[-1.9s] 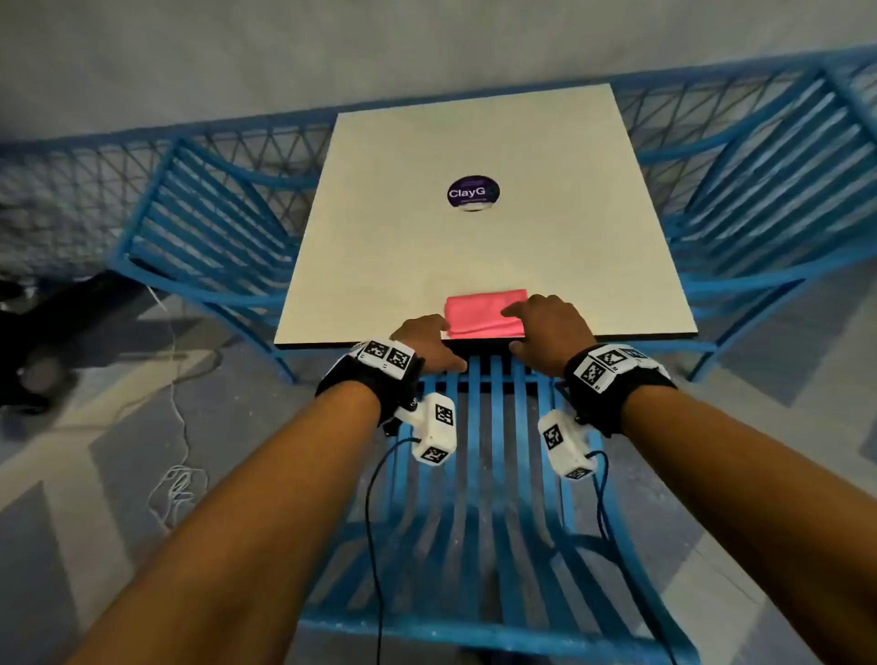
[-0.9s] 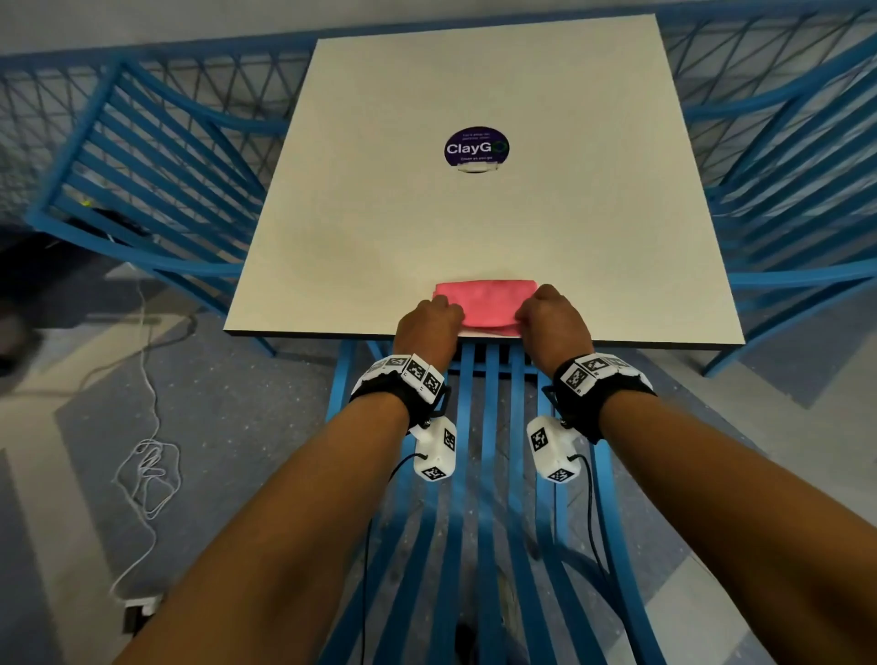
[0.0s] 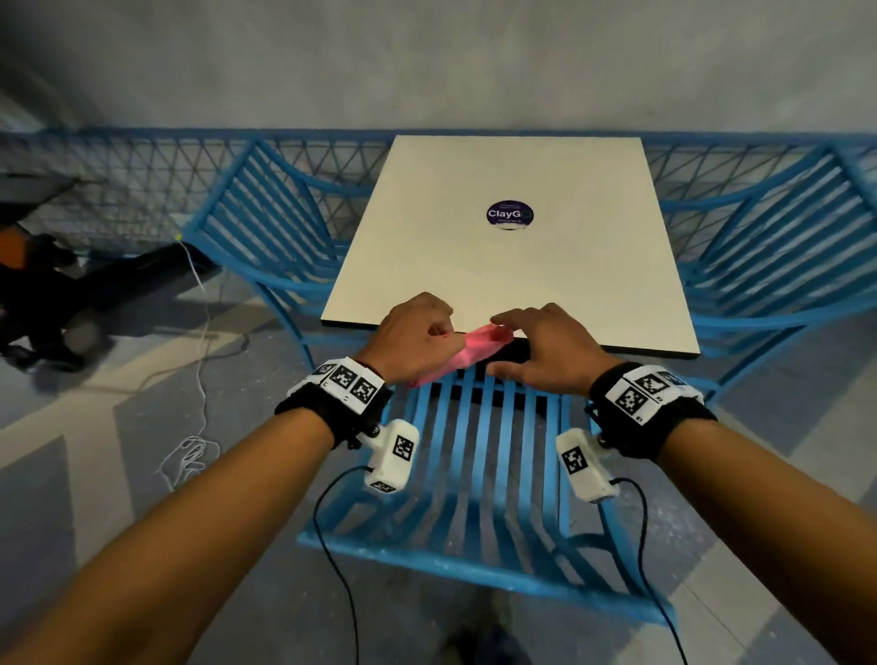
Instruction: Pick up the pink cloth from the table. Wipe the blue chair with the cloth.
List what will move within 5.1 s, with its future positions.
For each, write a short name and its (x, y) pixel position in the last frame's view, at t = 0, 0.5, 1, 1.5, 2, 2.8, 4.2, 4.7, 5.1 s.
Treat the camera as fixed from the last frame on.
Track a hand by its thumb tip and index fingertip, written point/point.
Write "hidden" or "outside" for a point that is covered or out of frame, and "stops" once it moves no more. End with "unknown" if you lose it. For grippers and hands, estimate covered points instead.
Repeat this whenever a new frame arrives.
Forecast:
pink cloth: (470, 350) (376, 473) (313, 518) (324, 526) (344, 560) (374, 583) (391, 539) (403, 539) (409, 544)
left hand: (453, 341)/(448, 351) (348, 450)/(354, 460) (324, 509)/(316, 529) (329, 524)/(332, 519) (346, 566)/(355, 542) (356, 595)/(373, 573) (411, 550)/(412, 517) (394, 554)/(415, 532) (425, 555)/(434, 525)
right hand: (490, 370)/(495, 321) (395, 471)/(423, 458) (342, 488)/(344, 500) (326, 528)/(342, 497) (368, 583)/(356, 550) (364, 584)/(350, 496) (448, 597)/(452, 517) (530, 620)/(524, 535) (550, 631)/(545, 541)

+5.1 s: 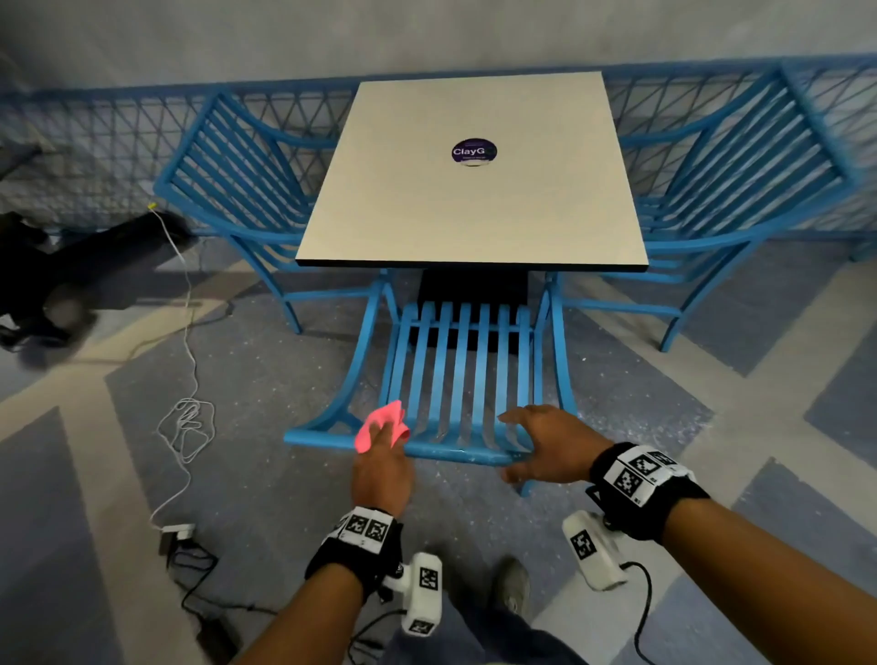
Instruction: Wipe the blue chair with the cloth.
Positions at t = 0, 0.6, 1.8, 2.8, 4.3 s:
pink cloth: (382, 425) (475, 448) (481, 434) (657, 415) (582, 453)
left hand: (398, 436)/(405, 413) (476, 437)/(489, 437) (475, 440)/(490, 414) (542, 428)/(523, 386) (501, 432)/(490, 405)
right hand: (502, 476)/(501, 415) (533, 483)/(533, 416) (586, 507)/(588, 410) (665, 445)/(662, 454) (591, 490)/(597, 452)

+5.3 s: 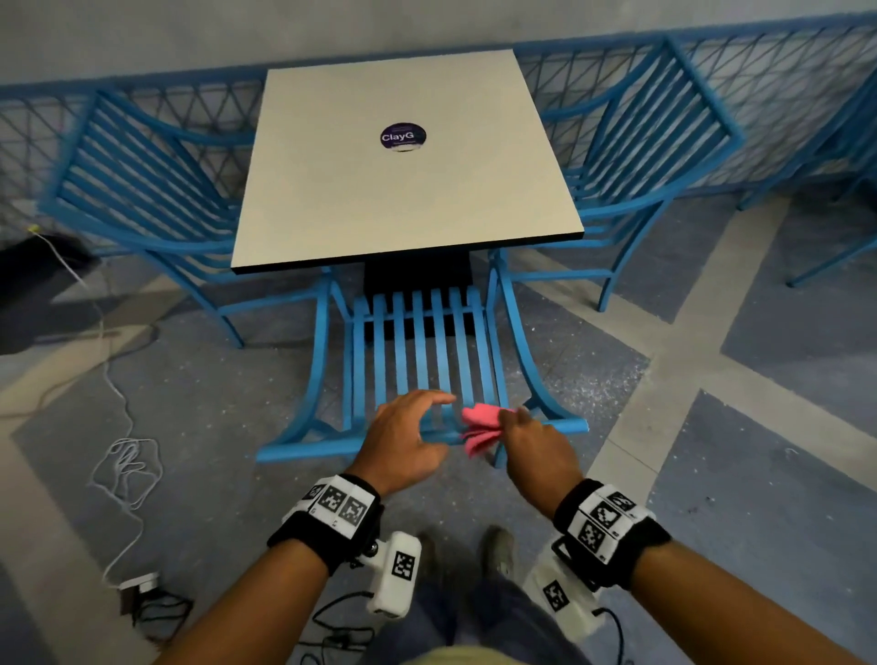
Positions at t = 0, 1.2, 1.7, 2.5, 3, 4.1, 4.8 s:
pink cloth: (482, 428) (254, 536) (424, 503) (548, 475) (201, 479) (307, 454) (605, 390)
left hand: (443, 447)/(453, 399) (251, 505)/(249, 508) (409, 471)/(418, 479) (553, 453)/(560, 453) (217, 473)/(229, 442) (308, 444)/(324, 434) (602, 394)/(590, 395)
right hand: (505, 438)/(499, 421) (401, 451)/(403, 423) (471, 421)/(461, 406) (614, 396)/(585, 381) (451, 430)/(431, 430) (395, 419)/(406, 402) (644, 376)/(651, 369)

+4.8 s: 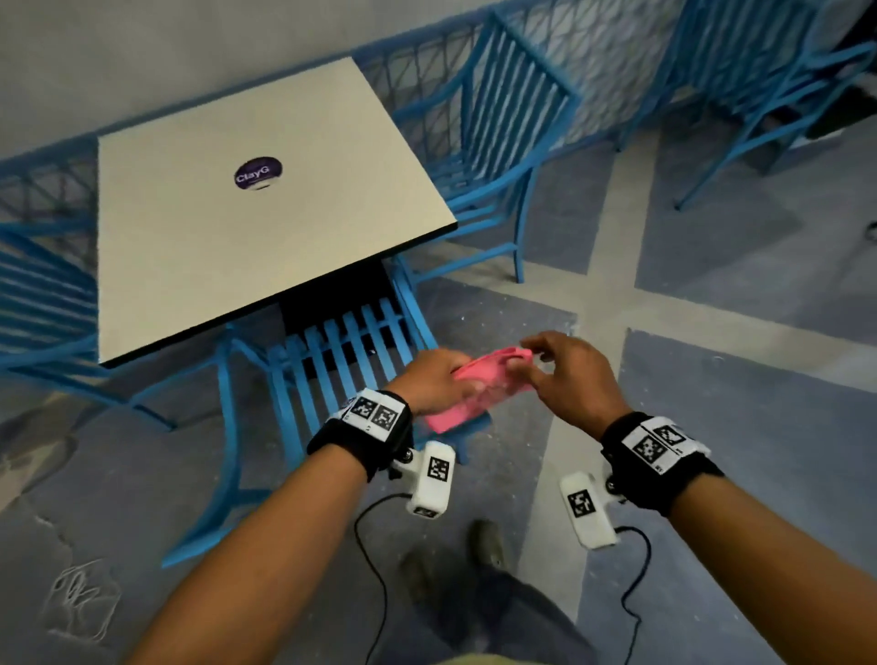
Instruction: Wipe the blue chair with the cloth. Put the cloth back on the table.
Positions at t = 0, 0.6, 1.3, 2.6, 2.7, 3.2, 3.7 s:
pink cloth: (482, 385) (547, 441) (569, 482) (248, 414) (235, 403) (234, 319) (255, 276)
left hand: (482, 389)/(470, 394) (525, 432)/(517, 426) (535, 472)/(539, 467) (234, 423)/(236, 376) (217, 423)/(225, 377) (206, 327)/(205, 310) (228, 284)/(229, 272)
right hand: (510, 362)/(520, 351) (570, 364)/(572, 361) (545, 366)/(547, 367) (279, 392)/(297, 384) (265, 380)/(284, 368) (270, 301)/(268, 298) (286, 256)/(282, 263)

